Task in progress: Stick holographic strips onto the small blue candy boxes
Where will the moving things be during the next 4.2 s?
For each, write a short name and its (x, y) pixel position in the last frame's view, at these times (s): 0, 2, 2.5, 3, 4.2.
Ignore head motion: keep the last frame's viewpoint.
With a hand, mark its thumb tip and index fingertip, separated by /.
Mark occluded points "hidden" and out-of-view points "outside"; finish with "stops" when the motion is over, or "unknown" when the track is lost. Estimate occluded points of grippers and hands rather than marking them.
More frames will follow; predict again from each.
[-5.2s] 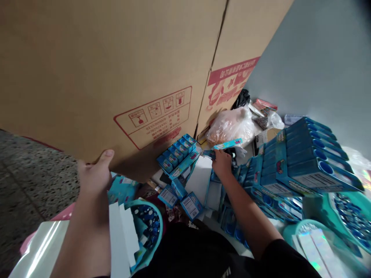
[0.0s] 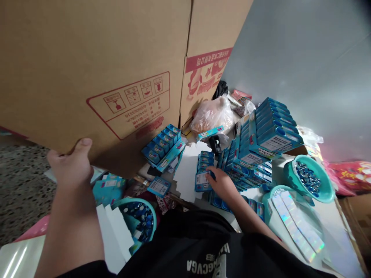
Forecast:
large flattened cardboard carton: (113, 63) (91, 39) (95, 43) (62, 17) (63, 16)
blue display tray of candy boxes: (164, 147) (163, 149) (162, 147) (166, 158) (181, 172)
left hand: (89, 141)/(71, 139) (89, 143)/(78, 143) (88, 145)/(77, 145) (92, 144)/(84, 141) (90, 139)/(81, 135)
right hand: (208, 175)/(205, 168) (174, 127)/(174, 136) (174, 131)/(174, 133) (182, 153)/(182, 151) (199, 175)/(204, 167)

